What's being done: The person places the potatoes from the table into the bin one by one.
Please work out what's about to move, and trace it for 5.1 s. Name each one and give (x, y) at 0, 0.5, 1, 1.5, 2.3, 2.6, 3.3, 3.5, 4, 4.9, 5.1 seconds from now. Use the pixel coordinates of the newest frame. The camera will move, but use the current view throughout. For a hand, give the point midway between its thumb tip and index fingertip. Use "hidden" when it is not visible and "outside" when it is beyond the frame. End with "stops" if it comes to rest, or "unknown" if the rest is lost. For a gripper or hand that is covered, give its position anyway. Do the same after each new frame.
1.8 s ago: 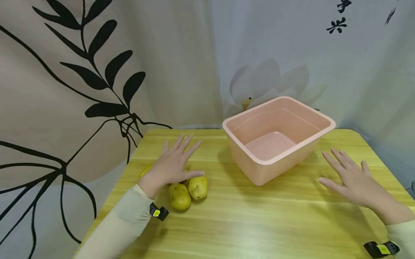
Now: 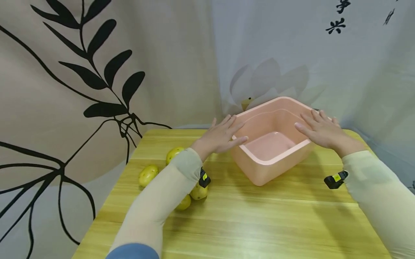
pink plastic bin: (275, 140) (275, 141) (274, 144) (272, 147) (273, 153) (273, 155) (273, 158) stops
left hand: (241, 130) (241, 131) (241, 134) (243, 145) (255, 171) (259, 175) (271, 198) (276, 205) (275, 199) (245, 131) (244, 123)
right hand: (296, 119) (296, 119) (295, 119) (293, 119) (289, 118) (288, 117) (285, 113) stops

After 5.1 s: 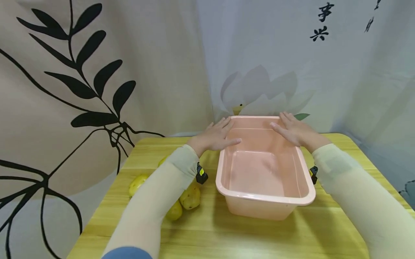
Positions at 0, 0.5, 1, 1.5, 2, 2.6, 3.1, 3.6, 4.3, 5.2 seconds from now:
pink plastic bin: (264, 166) (263, 166) (266, 174) (267, 185) stops
left hand: (234, 129) (235, 123) (232, 132) (231, 141) (230, 141) (229, 139) (207, 147) (194, 161) (196, 187) (197, 192)
right hand: (273, 118) (272, 119) (267, 120) (262, 122) (259, 126) unknown

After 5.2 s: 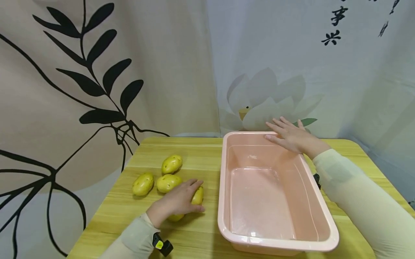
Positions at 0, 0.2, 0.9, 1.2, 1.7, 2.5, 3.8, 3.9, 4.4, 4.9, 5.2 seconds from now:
yellow potato: (196, 196) (197, 195) (198, 186) (199, 183) (200, 181) (199, 181) (198, 172) (198, 171) (198, 169) (201, 169) (205, 168)
left hand: (200, 193) (201, 194) (202, 185) (204, 181) (205, 179) (202, 181) (205, 171) (205, 170) (204, 167) (206, 168) (211, 168)

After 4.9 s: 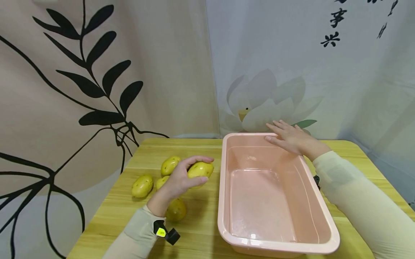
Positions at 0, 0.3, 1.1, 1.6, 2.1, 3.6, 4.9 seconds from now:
yellow potato: (200, 170) (204, 170) (217, 159) (232, 153) (246, 153) (252, 169) (253, 228)
left hand: (205, 169) (210, 169) (220, 156) (238, 149) (253, 153) (261, 176) (258, 195)

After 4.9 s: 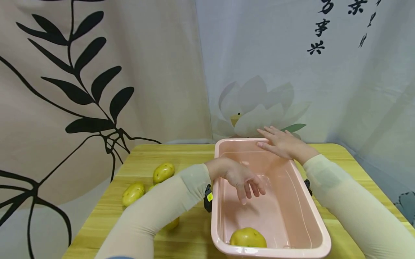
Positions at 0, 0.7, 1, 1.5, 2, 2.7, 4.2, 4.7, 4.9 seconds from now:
left hand: (250, 199) (253, 196) (254, 195) (257, 192) (256, 186) (240, 174) (174, 196) (169, 204) (169, 207)

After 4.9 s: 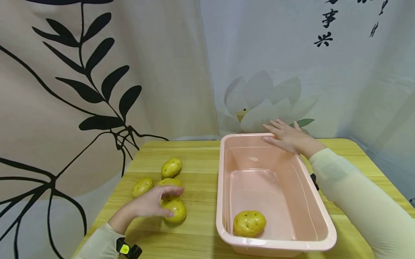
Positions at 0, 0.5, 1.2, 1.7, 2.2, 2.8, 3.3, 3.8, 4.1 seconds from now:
yellow potato: (174, 210) (174, 210) (177, 212) (179, 211) (181, 209) (184, 201) (183, 194) (183, 190) (182, 187)
left hand: (176, 201) (177, 208) (180, 214) (183, 211) (184, 210) (190, 200) (188, 190) (187, 182) (189, 180)

